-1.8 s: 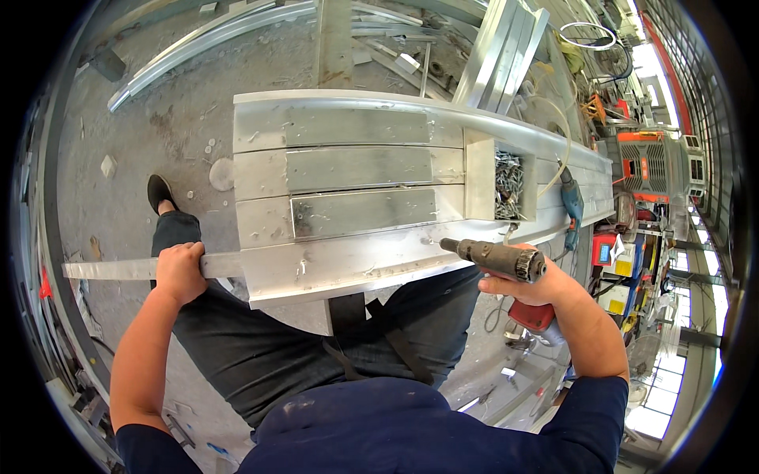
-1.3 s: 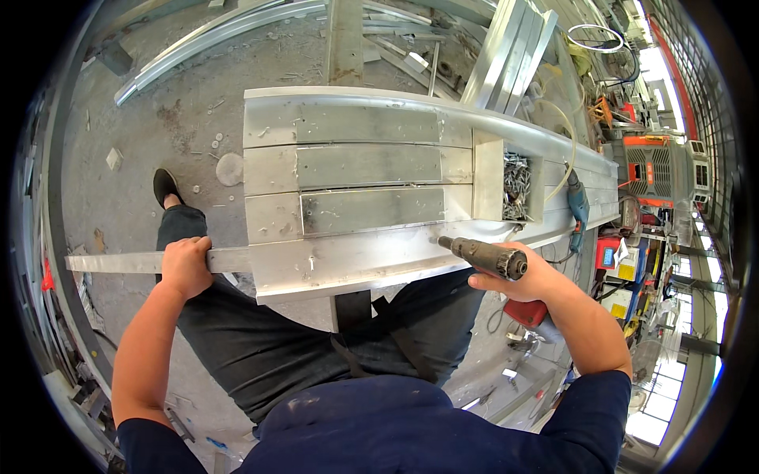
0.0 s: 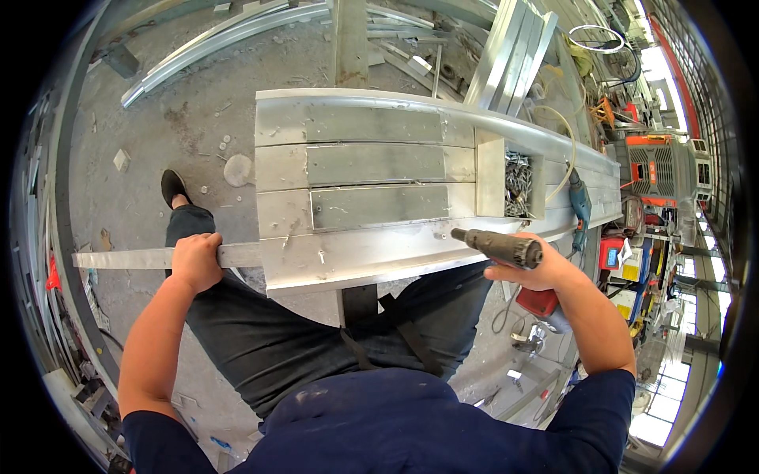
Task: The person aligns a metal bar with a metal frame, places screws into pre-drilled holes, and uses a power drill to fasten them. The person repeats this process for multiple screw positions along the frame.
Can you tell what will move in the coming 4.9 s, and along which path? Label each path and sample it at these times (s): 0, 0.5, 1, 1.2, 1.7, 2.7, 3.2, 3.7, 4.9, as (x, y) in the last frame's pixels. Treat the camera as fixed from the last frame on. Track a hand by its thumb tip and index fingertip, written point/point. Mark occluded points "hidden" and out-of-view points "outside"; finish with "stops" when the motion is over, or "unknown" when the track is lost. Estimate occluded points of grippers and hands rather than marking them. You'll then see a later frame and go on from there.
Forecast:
red and grey rivet gun: (517, 254) (552, 259) (453, 298) (435, 260) (415, 200) (418, 219) stops
small silver rivet: (320, 256) (320, 256) (320, 256) (320, 256) (320, 256) (331, 251) (336, 244) (330, 256) (329, 250)
right hand: (488, 276)/(496, 264) (517, 281)/(528, 269) (411, 322)/(435, 291) (437, 262)/(432, 225) (416, 213)/(433, 192) (339, 255)/(336, 247) (339, 251)/(341, 246) (335, 259)/(331, 250) (341, 249)/(337, 242)

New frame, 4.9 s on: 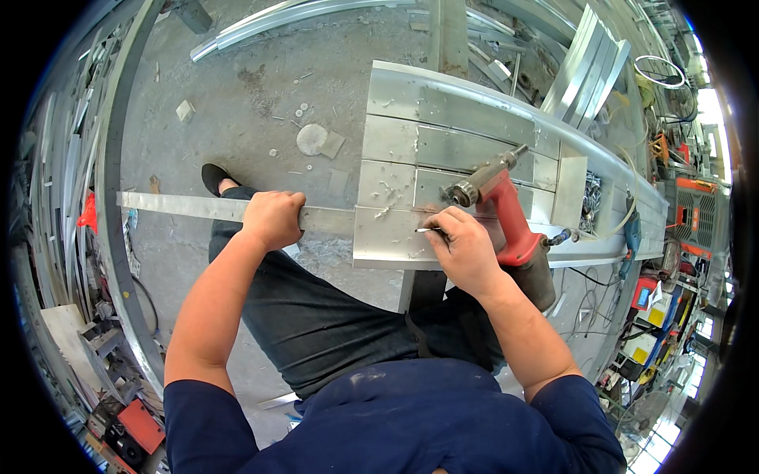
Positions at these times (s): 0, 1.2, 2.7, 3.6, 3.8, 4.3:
red and grey rivet gun: (510, 216) (510, 216) (501, 265) stops
right hand: (432, 231)/(430, 223) (475, 219)/(484, 197) (487, 281)/(494, 274) (488, 282)/(494, 271) (485, 281)/(493, 271) (481, 284)/(489, 270)

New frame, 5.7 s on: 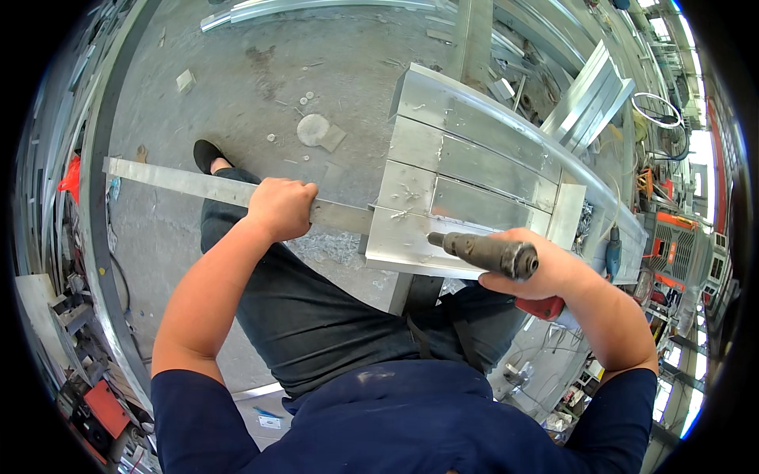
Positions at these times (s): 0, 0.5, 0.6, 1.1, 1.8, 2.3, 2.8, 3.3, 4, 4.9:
red and grey rivet gun: (498, 257) (485, 262) (486, 263) (486, 258) (553, 268) (609, 277) (602, 225) (587, 216) (605, 252) (605, 252)
long flat metal bar: (237, 193) (233, 192) (233, 191) (233, 192) (234, 193) (226, 191) (224, 189) (209, 184) (170, 186) (184, 164)
left hand: (299, 212)/(300, 205) (297, 210)/(298, 203) (298, 209)/(298, 202) (297, 213)/(300, 204) (296, 216)/(298, 202) (288, 210)/(286, 197) (286, 210)/(287, 194) (273, 211)/(271, 189) (235, 206)/(230, 190) (145, 229)/(138, 216)
right hand: (487, 281)/(490, 266) (480, 282)/(490, 270) (480, 283)/(489, 269) (479, 284)/(489, 267) (533, 291)/(526, 262) (594, 287)/(597, 269) (601, 236)/(611, 229) (587, 227)/(603, 208) (532, 250)/(546, 230) (471, 213)/(487, 185)

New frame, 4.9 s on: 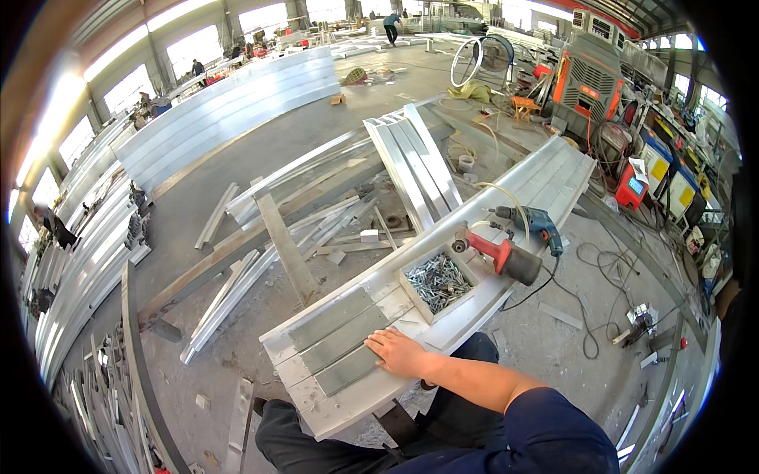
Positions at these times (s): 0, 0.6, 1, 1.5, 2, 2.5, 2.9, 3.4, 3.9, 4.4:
long flat metal bar: (236, 444) (257, 432) (270, 437) (282, 438) (287, 445) (290, 453) (284, 454) (276, 460) (147, 468) (173, 461)
grey rectangular metal plate: (359, 364) (362, 362) (364, 370) (357, 352) (373, 357) (392, 382) (396, 376) (396, 387) (256, 419) (270, 422)
left hand: outside (273, 466)/(265, 463) (282, 468)/(277, 467) (287, 469)/(279, 466) (279, 468)/(269, 463) (284, 466)/(273, 460) (283, 463)/(275, 458) (275, 467)/(269, 461) outside/(123, 466) (166, 469)/(163, 461)
right hand: (379, 362)/(368, 341) (383, 358)/(374, 344) (382, 367)/(381, 364) (379, 379)/(380, 351) (399, 365)/(379, 339) (421, 380)/(390, 367) (399, 406)/(368, 380) (395, 413)/(375, 399) (236, 435)/(225, 427) (256, 431)/(250, 427)

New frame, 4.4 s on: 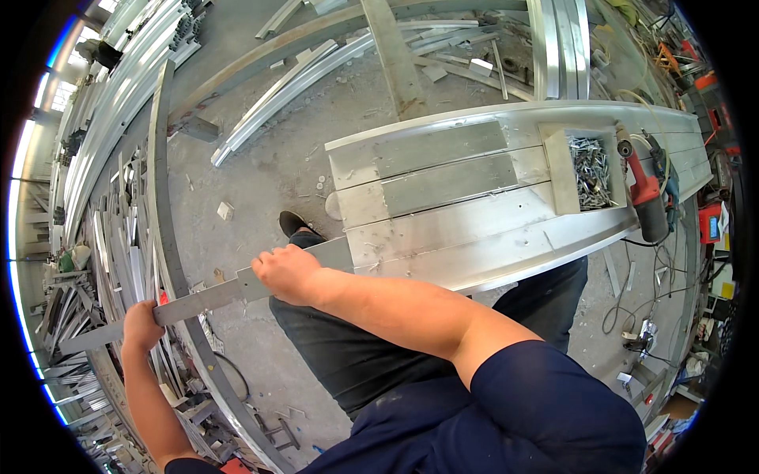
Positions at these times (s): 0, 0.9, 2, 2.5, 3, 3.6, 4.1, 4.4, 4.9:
long flat metal bar: (166, 314) (228, 280) (271, 267) (275, 268) (275, 267) (277, 268) (287, 260) (305, 262) (312, 263)
grey rectangular metal plate: (296, 268) (328, 255) hidden hidden hidden hidden hidden hidden hidden
left hand: (156, 328)/(155, 316) (221, 291)/(219, 282) (275, 278)/(273, 266) (281, 277)/(279, 265) (281, 276)/(281, 263) (286, 278)/(285, 266) (299, 270)/(295, 258) (309, 272)/(305, 260) (315, 269)/(313, 259)
right hand: (275, 279)/(269, 272) (341, 278)/(332, 229) (518, 250)/(535, 229) (519, 250)/(535, 229) (518, 249)/(534, 229) (519, 249)/(534, 230) stops

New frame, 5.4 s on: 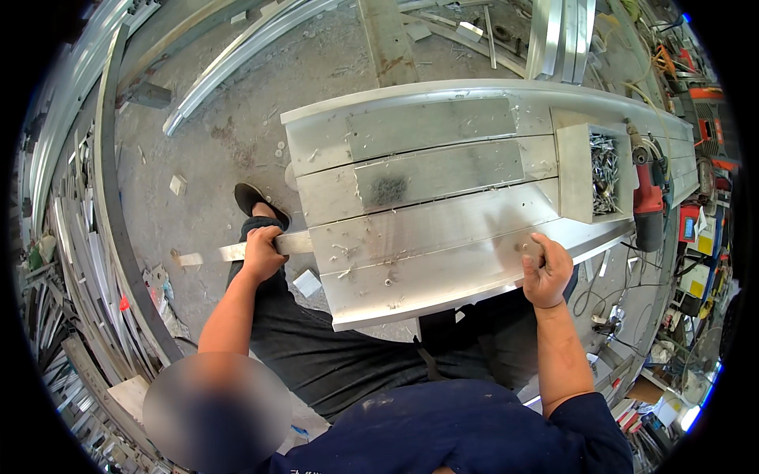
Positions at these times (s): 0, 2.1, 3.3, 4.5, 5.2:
long flat metal bar: (266, 246) (260, 232) (263, 232) (240, 233) (252, 233)
left hand: (284, 253)/(280, 241) (306, 240)/(306, 226) (310, 234)/(305, 221) (302, 226)/(297, 219) (309, 226)/(302, 222)
right hand: (519, 255)/(534, 236) (522, 258)/(535, 240) (522, 254)/(534, 238) (594, 176)/(601, 164) (596, 171)/(601, 169)

